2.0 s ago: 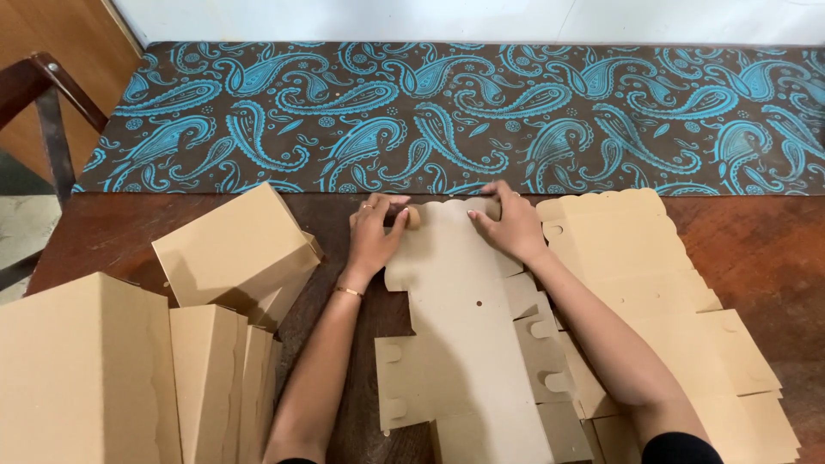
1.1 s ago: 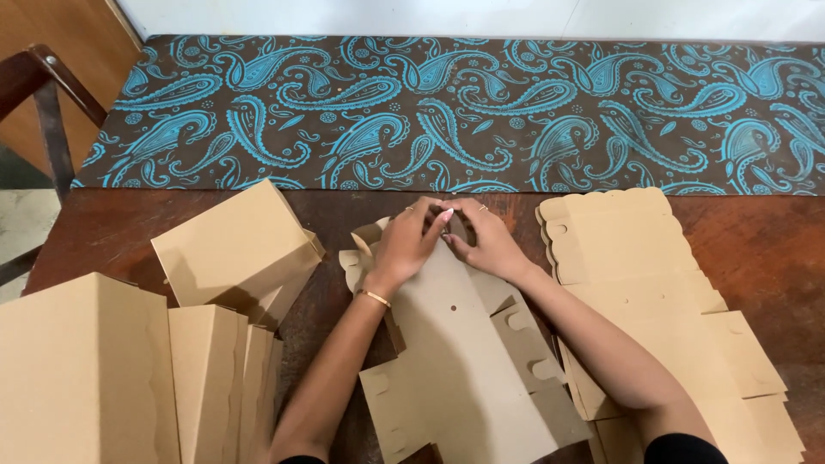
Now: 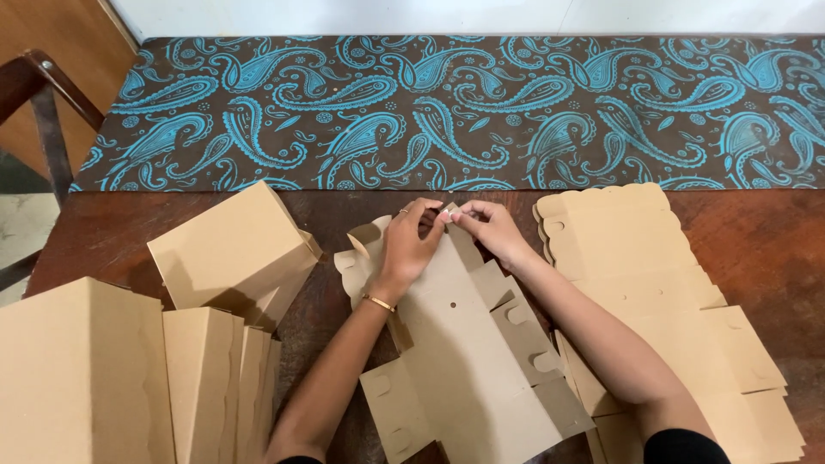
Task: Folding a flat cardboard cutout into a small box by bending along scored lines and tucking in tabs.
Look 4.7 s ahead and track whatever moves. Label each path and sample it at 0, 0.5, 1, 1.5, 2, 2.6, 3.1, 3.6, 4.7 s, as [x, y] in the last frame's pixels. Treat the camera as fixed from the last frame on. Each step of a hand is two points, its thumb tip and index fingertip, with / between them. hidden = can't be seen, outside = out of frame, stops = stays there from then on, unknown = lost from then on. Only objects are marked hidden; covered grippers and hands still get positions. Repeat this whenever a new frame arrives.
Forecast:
brown cardboard box cutout with scalloped edge: [460, 334] [460, 335] [464, 332] [468, 331] [467, 334] [468, 334] [471, 335] [469, 333] [461, 303]
left hand: [444, 214]/[439, 206] [449, 219]/[445, 204] [443, 214]/[444, 194] [443, 215]/[446, 203] [444, 217]/[446, 208] [449, 224]/[451, 214] [453, 230]/[458, 215] [454, 227]/[447, 213] [384, 194]/[369, 176]
right hand: [454, 216]/[455, 217] [455, 220]/[451, 219] [459, 215]/[455, 218] [463, 213]/[459, 214] [455, 219]/[454, 218] [458, 218]/[467, 205] [460, 216]/[465, 208] [457, 216]/[457, 205] [492, 194]/[496, 191]

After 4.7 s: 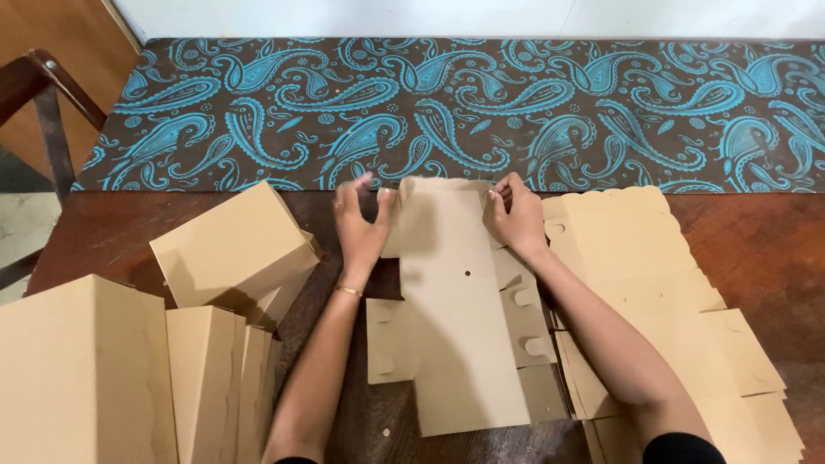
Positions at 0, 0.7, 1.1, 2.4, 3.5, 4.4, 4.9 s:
brown cardboard box cutout with scalloped edge: [462, 304] [482, 322] [487, 332] [492, 306] [490, 298] stops
left hand: [386, 195]/[371, 177] [409, 210]/[426, 193] [436, 213]/[444, 205] [453, 194]/[454, 209] [452, 197]/[449, 209] [468, 204]/[463, 214] [473, 203]/[464, 210]
right hand: [493, 196]/[497, 193] [477, 191]/[484, 182] [450, 219]/[467, 219] [478, 194]/[468, 196] [464, 206]/[456, 203] [478, 210]/[474, 216] [480, 206]/[484, 211]

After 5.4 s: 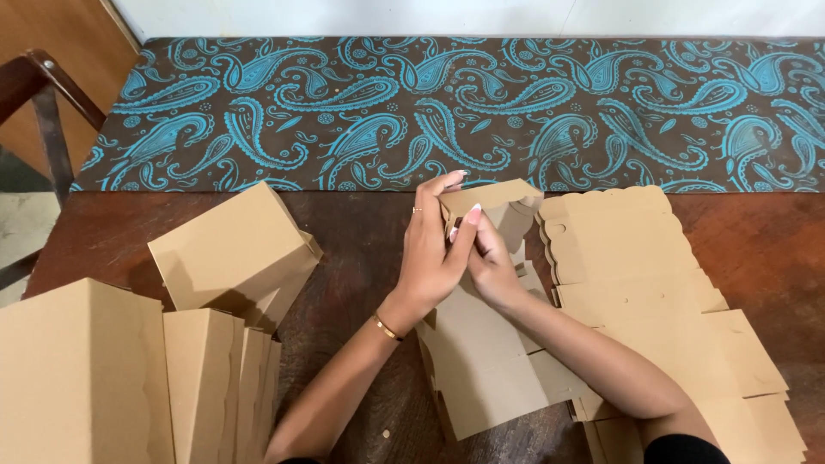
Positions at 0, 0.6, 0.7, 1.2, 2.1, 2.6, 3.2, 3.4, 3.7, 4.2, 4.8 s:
brown cardboard box cutout with scalloped edge: [487, 304] [478, 302] [471, 302] [447, 289] [451, 280] [429, 275] [421, 264] [426, 275] [424, 271] [423, 248] [416, 254]
left hand: [473, 212]/[458, 179] [452, 203]/[457, 162] [435, 205]/[443, 157] [369, 183]/[389, 146] [450, 230]/[441, 201] [434, 230]/[430, 230] [416, 222]/[432, 211] [444, 231]/[444, 202] [420, 233]/[453, 216] [393, 199]/[412, 201] [443, 206]/[435, 179]
right hand: [456, 234]/[453, 233] [455, 225]/[449, 213] [466, 209]/[457, 203] [481, 183]/[518, 138] [472, 223]/[465, 218] [463, 232]/[468, 223] [464, 243]/[480, 220] [464, 240]/[470, 211] [462, 235]/[459, 213] [472, 208]/[474, 209] [460, 215]/[473, 226]

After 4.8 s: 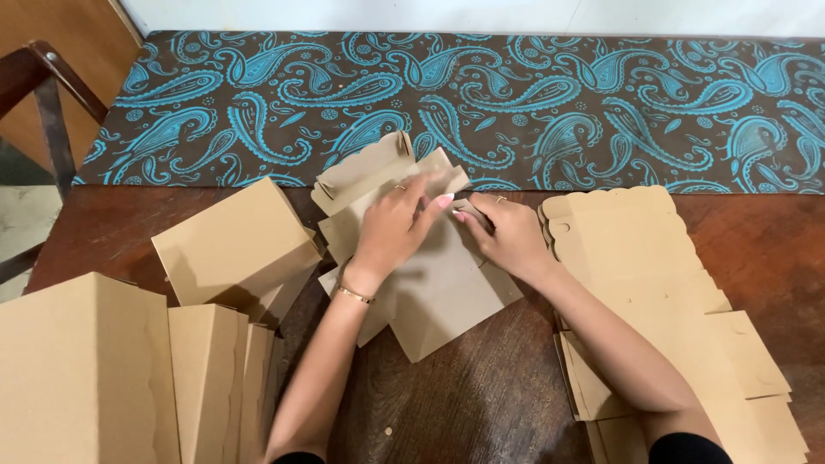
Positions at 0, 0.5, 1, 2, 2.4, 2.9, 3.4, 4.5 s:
brown cardboard box cutout with scalloped edge: [419, 251] [412, 255] [423, 255] [413, 237] [411, 233] stops
left hand: [447, 203]/[438, 176] [450, 195]/[435, 161] [426, 190]/[422, 173] [450, 218]/[452, 189] [446, 214]/[430, 191] [450, 212]/[451, 196] stops
right hand: [463, 213]/[477, 223] [456, 223]/[464, 230] [474, 204]/[484, 212] [476, 200]/[472, 208] [476, 200]/[467, 203] [472, 201]/[468, 209] stops

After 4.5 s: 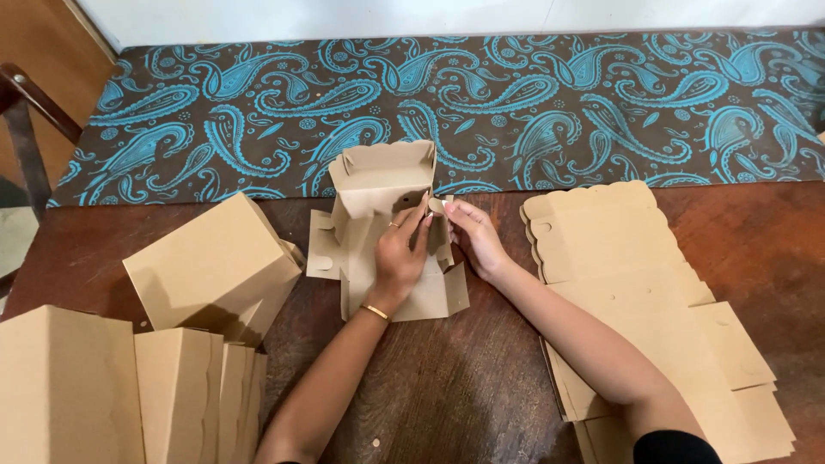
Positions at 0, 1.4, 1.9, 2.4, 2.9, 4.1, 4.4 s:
left hand: [428, 221]/[428, 198] [437, 225]/[441, 204] [435, 226]/[440, 207] [434, 226]/[437, 204] [432, 229]/[437, 206] [439, 231]/[447, 217] [440, 235]/[452, 218]

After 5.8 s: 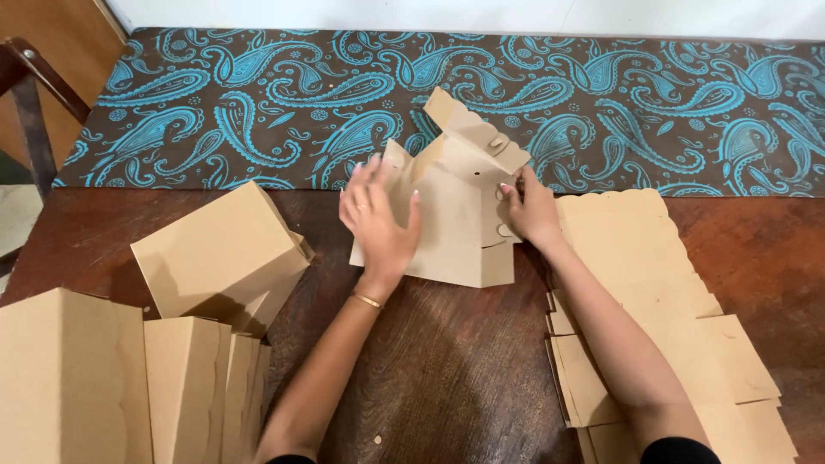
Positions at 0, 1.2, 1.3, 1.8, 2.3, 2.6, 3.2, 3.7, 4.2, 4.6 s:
brown cardboard box cutout with scalloped edge: [449, 196] [479, 175] [489, 168] [483, 170] [479, 179] [464, 195] [460, 202] [461, 200] [460, 201] [464, 194]
left hand: [414, 195]/[388, 169] [449, 226]/[445, 185] [460, 232]/[459, 196] [442, 229]/[435, 193] [448, 223]/[434, 202] [453, 223]/[438, 227] [432, 214]/[436, 235] [430, 213]/[437, 237] [426, 206]/[434, 225] [426, 211]/[437, 228]
right hand: [504, 187]/[512, 185] [462, 203]/[475, 183] [464, 204]/[471, 184] [482, 177]/[489, 172] [479, 180]/[478, 178] [448, 205]/[443, 199] [446, 214]/[442, 209] [441, 219]/[433, 207] [435, 221]/[439, 196] [438, 220]/[442, 192]

